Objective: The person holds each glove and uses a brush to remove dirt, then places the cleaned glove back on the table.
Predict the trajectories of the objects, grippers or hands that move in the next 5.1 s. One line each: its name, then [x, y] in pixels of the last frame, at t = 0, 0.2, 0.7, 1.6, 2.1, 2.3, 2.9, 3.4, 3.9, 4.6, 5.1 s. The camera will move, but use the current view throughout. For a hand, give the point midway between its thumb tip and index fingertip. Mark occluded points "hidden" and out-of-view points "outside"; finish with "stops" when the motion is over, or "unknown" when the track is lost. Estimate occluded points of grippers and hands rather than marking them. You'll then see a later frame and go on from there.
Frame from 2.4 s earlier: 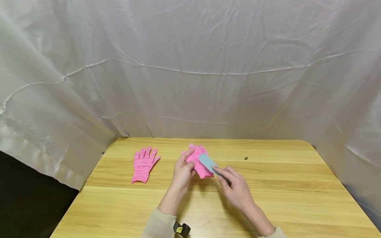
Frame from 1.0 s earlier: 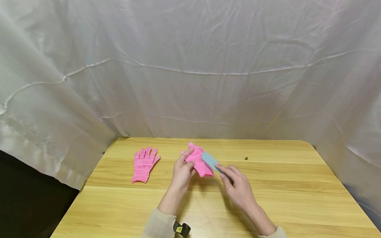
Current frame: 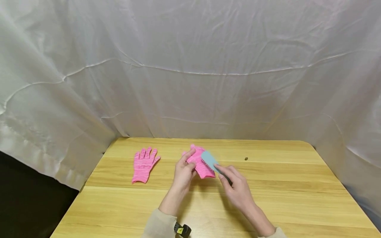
pink knit glove: [201, 163] [201, 163] [201, 162] [200, 161] [200, 161] [200, 161] [198, 159] [198, 159] [202, 162] [207, 164] [212, 164]
light blue scrub brush: [215, 166] [214, 167] [216, 167] [218, 166] [218, 166] [218, 166] [223, 162] [225, 161] stops
left hand: [196, 156] [196, 156] [196, 156] [195, 156] [195, 156] [195, 156] [192, 154] [192, 153] [197, 156] [202, 157] [208, 159]
right hand: [218, 171] [217, 172] [219, 171] [220, 170] [220, 170] [221, 170] [226, 167] [226, 166] [224, 170] [216, 175] [222, 171]

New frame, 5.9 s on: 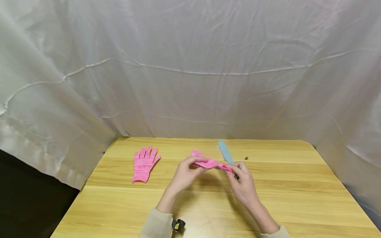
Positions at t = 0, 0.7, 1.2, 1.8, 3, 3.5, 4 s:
pink knit glove: [211, 164] [210, 173] [211, 179] [213, 181] [209, 170] stops
left hand: [208, 164] [206, 163] [207, 167] [211, 169] [203, 158] stops
right hand: [225, 169] [223, 172] [224, 173] [225, 173] [231, 162] [226, 164] [223, 164]

